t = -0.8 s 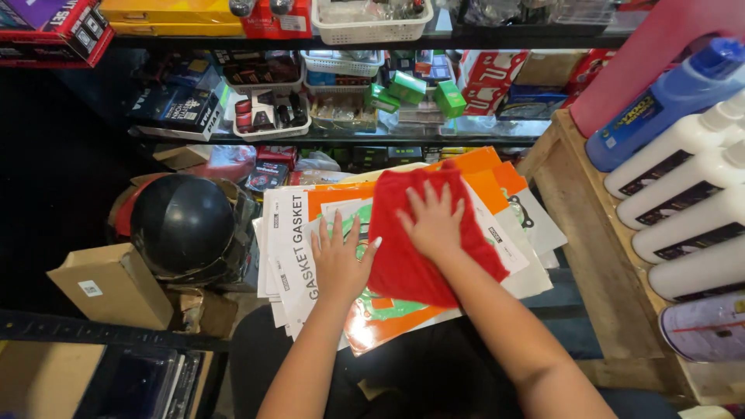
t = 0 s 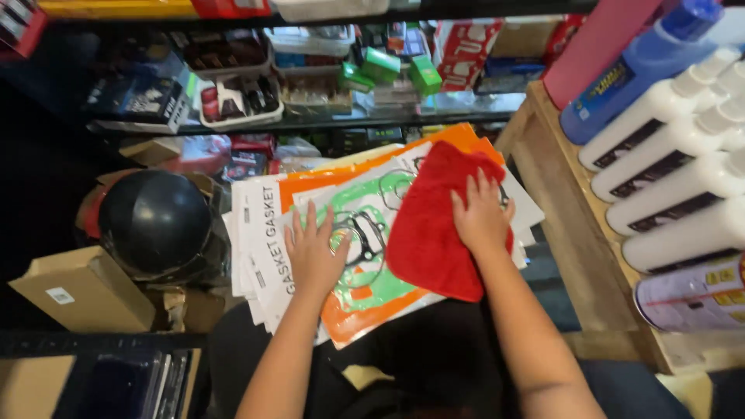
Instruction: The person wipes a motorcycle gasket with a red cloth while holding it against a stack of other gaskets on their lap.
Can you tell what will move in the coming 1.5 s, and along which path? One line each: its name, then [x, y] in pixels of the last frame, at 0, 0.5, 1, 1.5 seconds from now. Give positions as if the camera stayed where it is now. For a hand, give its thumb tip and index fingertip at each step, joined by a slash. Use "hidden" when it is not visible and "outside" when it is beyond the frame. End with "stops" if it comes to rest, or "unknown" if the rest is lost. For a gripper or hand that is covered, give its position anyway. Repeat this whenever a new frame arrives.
red cloth: [448, 221] [377, 263] [410, 193] [404, 206]
right hand: [449, 194]/[466, 179] [342, 265]/[350, 221] [406, 163]/[424, 150] [386, 188]/[397, 168]

